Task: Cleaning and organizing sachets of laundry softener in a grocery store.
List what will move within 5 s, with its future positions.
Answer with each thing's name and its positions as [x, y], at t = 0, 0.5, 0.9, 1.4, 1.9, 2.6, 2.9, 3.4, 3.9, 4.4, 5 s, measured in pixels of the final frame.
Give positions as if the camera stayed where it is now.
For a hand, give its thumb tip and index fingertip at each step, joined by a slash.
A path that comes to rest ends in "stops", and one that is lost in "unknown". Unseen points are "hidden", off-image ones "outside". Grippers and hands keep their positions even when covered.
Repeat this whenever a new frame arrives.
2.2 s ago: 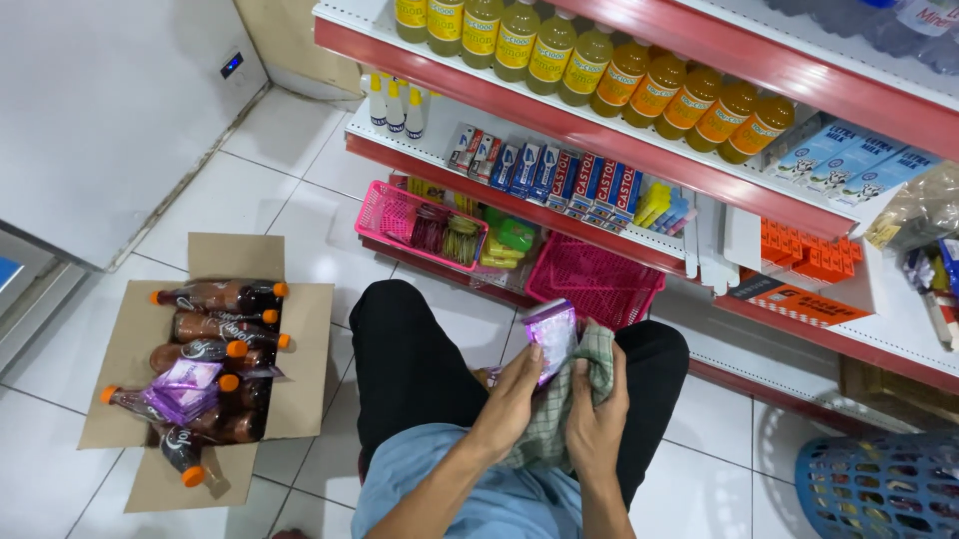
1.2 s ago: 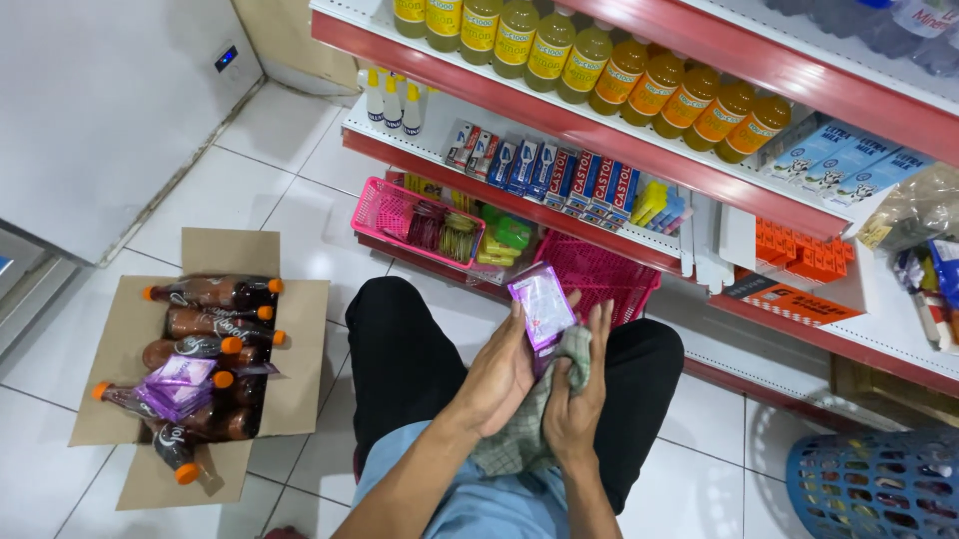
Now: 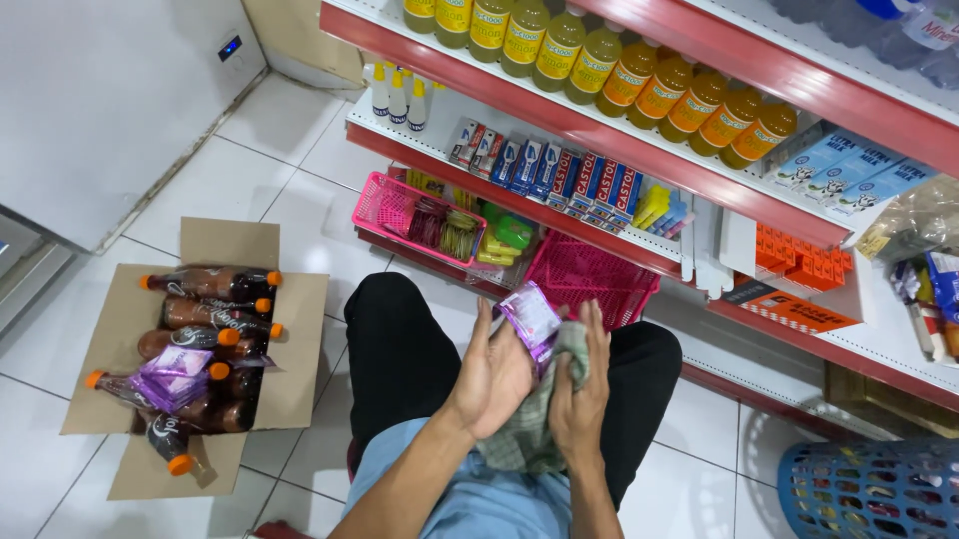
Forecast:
strip of purple softener sachets: [532, 319] [520, 311] [545, 323] [529, 300] [521, 299] [540, 310] [542, 311] [546, 311] [540, 314] [524, 316] [525, 313]
left hand: [482, 298]/[553, 292] [442, 277]/[527, 266] [515, 330]/[559, 324] [496, 318]/[540, 310] [445, 273]/[522, 256] [501, 322]/[552, 314] [493, 305]/[552, 298] [504, 300]/[566, 299] [489, 305]/[559, 303] [477, 307]/[540, 297] [481, 314]/[546, 304]
right hand: [552, 356]/[569, 315] [557, 364]/[579, 323] [582, 346]/[597, 315] [546, 358]/[568, 309] [561, 354]/[579, 320] [560, 344]/[579, 290] [575, 326]/[592, 281] [575, 332]/[595, 306] [557, 320]/[575, 276] [545, 319]/[559, 279] [548, 339]/[566, 313]

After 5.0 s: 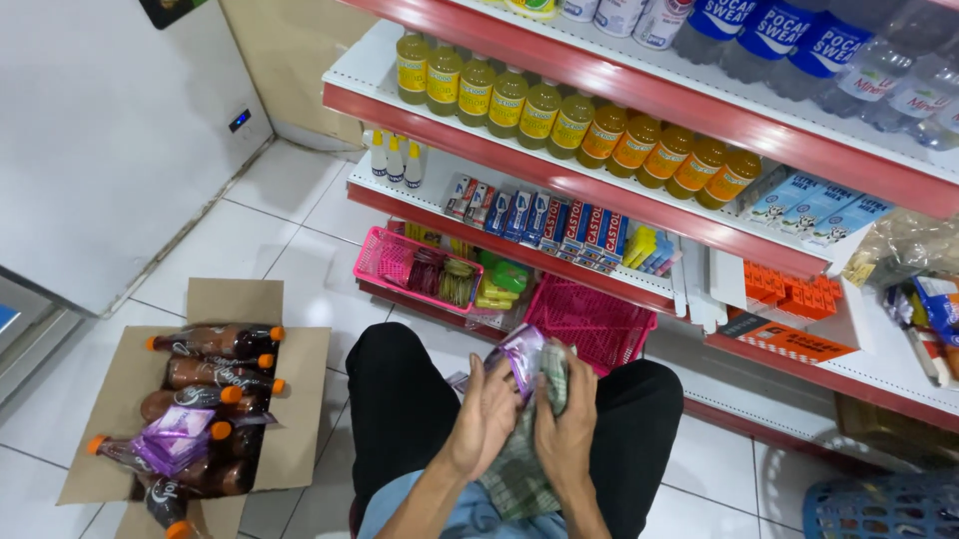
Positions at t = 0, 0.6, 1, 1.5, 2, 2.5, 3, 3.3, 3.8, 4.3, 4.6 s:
strip of purple softener sachets: [518, 356] [535, 344] [538, 375] [515, 354] [514, 361] [502, 352] [499, 362] [500, 394] [484, 395] [498, 389] [496, 363]
green checked cloth: [524, 446] [521, 447] [554, 443] [536, 422] [541, 433] [524, 438] [525, 466] [530, 459] [516, 470] [523, 467] [545, 458]
left hand: [475, 360]/[539, 347] [474, 373]/[531, 355] [498, 392]/[549, 376] [483, 379]/[521, 366] [488, 366]/[537, 347] [457, 355]/[512, 321] [446, 360]/[500, 314] [493, 386]/[532, 355] [484, 379]/[524, 348] [508, 376]/[520, 340] [450, 349]/[485, 309]
right hand: [543, 382]/[559, 355] [539, 383]/[549, 333] [572, 361]/[585, 319] [521, 416]/[537, 360] [540, 421]/[547, 373] [526, 411]/[529, 363] [541, 398]/[547, 355] [527, 405]/[528, 357] [513, 396]/[505, 355] [539, 387]/[543, 351] [502, 426]/[499, 375]

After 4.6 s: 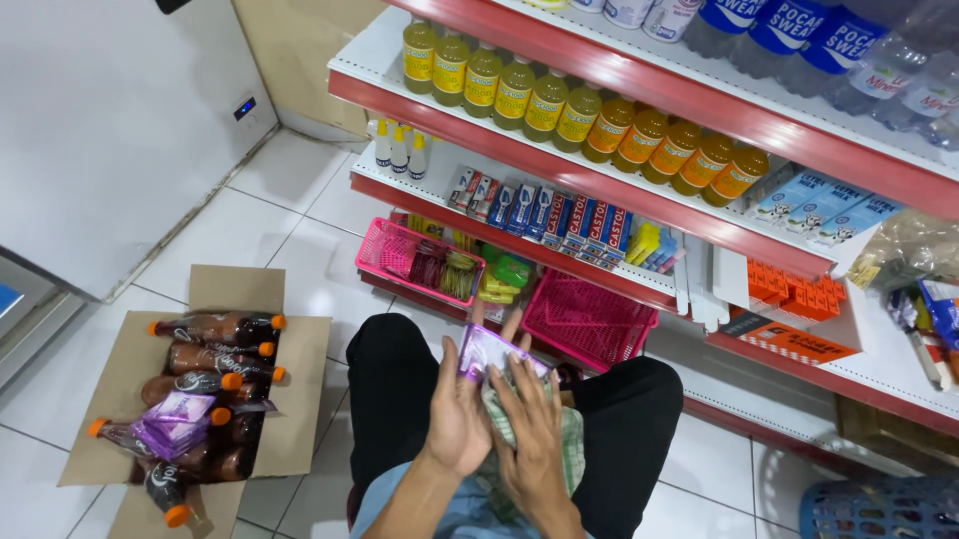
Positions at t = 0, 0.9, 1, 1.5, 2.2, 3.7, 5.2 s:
strip of purple softener sachets: [494, 356] [514, 377] [516, 378] [520, 418] [500, 384] [485, 395] [581, 383]
green checked cloth: [542, 449] [572, 467] [630, 487] [621, 445] [653, 473] stops
left hand: [448, 341]/[484, 302] [455, 333]/[485, 301] [467, 336]/[494, 307] [498, 369]/[535, 362] [476, 360]/[507, 369] [478, 362]/[500, 370] [525, 402]/[528, 389]
right hand: [499, 419]/[497, 368] [614, 433]/[618, 389] [680, 446]/[694, 409] [584, 456]/[598, 402] [515, 399]/[510, 395] [493, 435]/[493, 392] [632, 375]/[612, 351]

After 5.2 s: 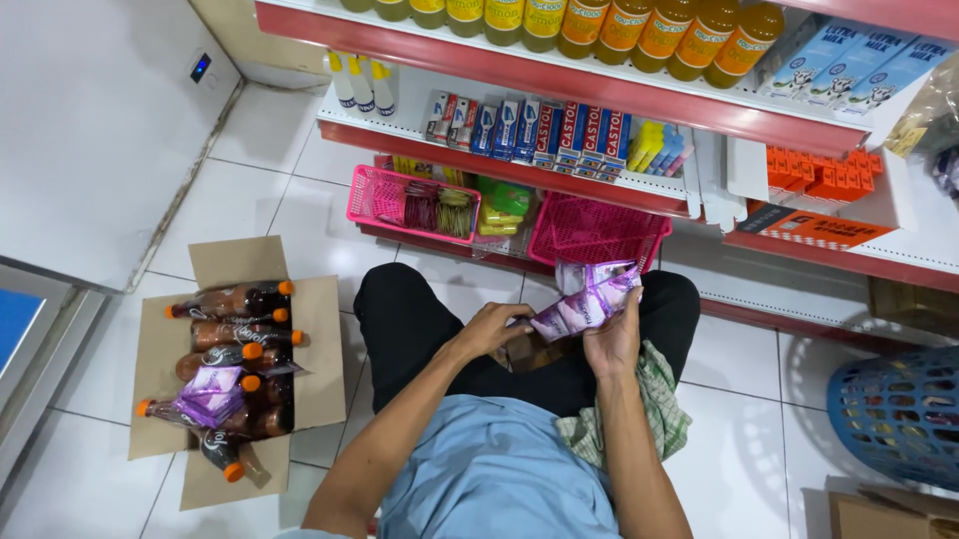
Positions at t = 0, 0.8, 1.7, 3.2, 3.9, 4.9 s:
strip of purple softener sachets: [587, 304] [529, 272] [581, 240] [585, 297] [533, 327] [573, 289]
left hand: [532, 331]/[534, 317] [540, 245]/[543, 245] [577, 206]/[562, 193] [587, 288]/[564, 274] [541, 328]/[543, 311] [525, 299]/[569, 315]
right hand: [639, 288]/[616, 266] [562, 280]/[559, 269] [616, 218]/[620, 209] [616, 291]/[626, 271] [569, 329]/[574, 316] [618, 282]/[622, 280]

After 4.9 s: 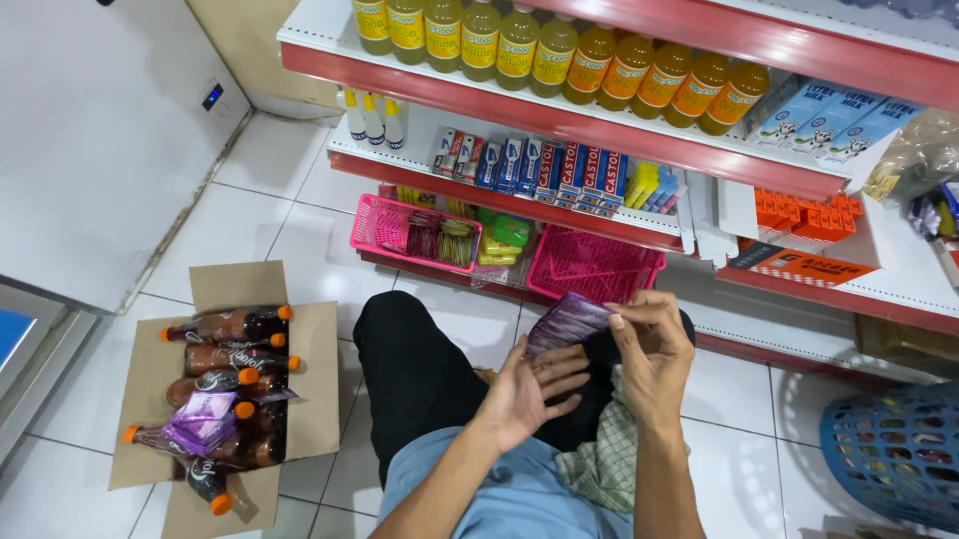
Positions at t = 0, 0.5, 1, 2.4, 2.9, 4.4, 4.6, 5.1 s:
strip of purple softener sachets: [568, 323] [528, 390] [513, 361] [495, 354] [511, 351] [510, 372] stops
left hand: [520, 331]/[563, 348] [482, 267]/[515, 274] [490, 283]/[531, 272] [468, 299]/[502, 287] [503, 311]/[535, 317] [520, 372]/[525, 349] [520, 374]/[519, 352] [519, 372]/[513, 337]
right hand: [612, 317]/[616, 315] [594, 490]/[595, 482] [665, 403]/[663, 395] [519, 404]/[518, 391] [537, 419]/[526, 399] [506, 419]/[509, 328] stops

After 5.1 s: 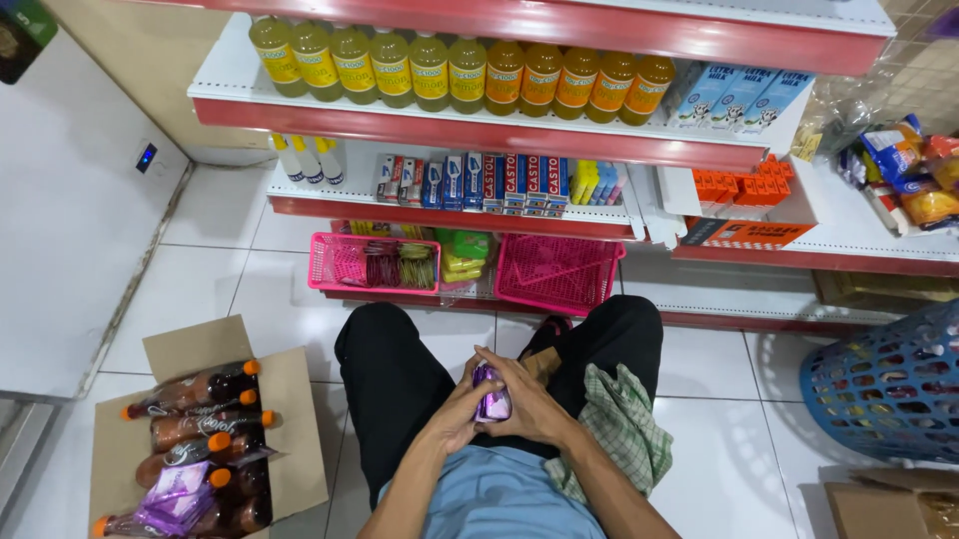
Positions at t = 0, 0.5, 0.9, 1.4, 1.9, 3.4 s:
strip of purple softener sachets: [490, 394] [492, 397] [480, 380] [402, 345] [382, 335] [313, 258]
left hand: [498, 385]/[489, 351] [498, 379]/[499, 363] [480, 361]/[495, 358] [399, 346]/[405, 305] [367, 335]/[361, 306] [381, 288]/[371, 279]
right hand: [487, 434]/[479, 349] [489, 435]/[479, 352] [471, 418]/[460, 336] [422, 350]/[420, 333] [387, 331]/[385, 324] [321, 262]/[317, 246]

